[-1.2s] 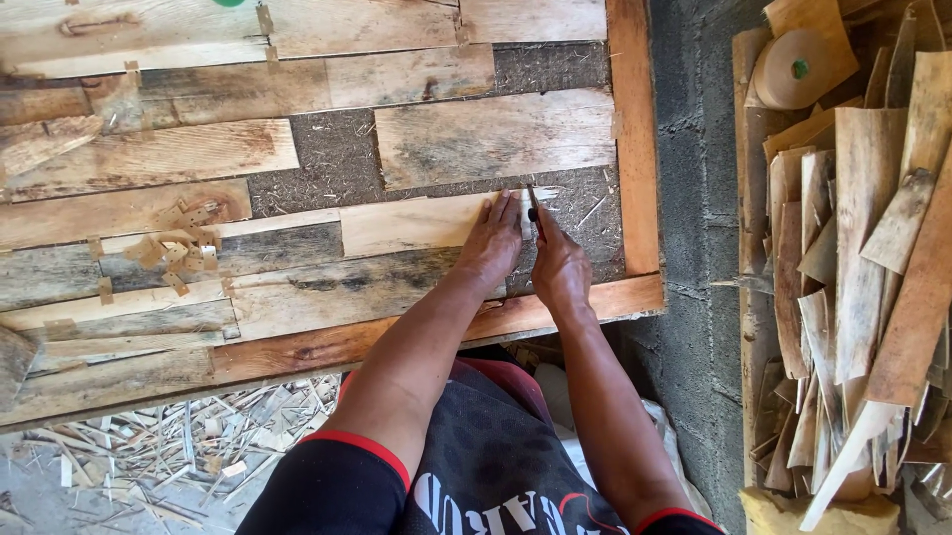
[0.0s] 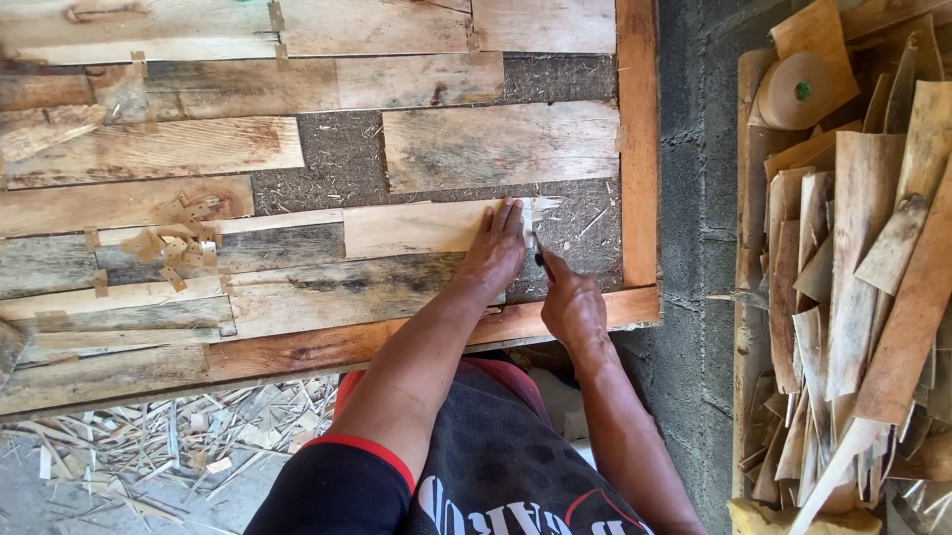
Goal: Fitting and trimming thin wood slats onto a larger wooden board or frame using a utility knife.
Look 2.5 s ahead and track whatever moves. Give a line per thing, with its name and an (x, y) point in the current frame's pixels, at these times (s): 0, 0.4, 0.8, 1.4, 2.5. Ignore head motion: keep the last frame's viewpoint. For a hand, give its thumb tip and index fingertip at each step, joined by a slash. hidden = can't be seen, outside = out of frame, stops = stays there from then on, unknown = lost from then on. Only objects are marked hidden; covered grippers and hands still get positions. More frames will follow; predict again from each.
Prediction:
utility knife: (543, 262) (540, 230) (533, 224) (540, 264) (533, 223)
right hand: (557, 279)/(548, 252) (553, 252)/(550, 222) (551, 249)/(544, 216) (559, 280)/(548, 255) (553, 247)/(541, 214)

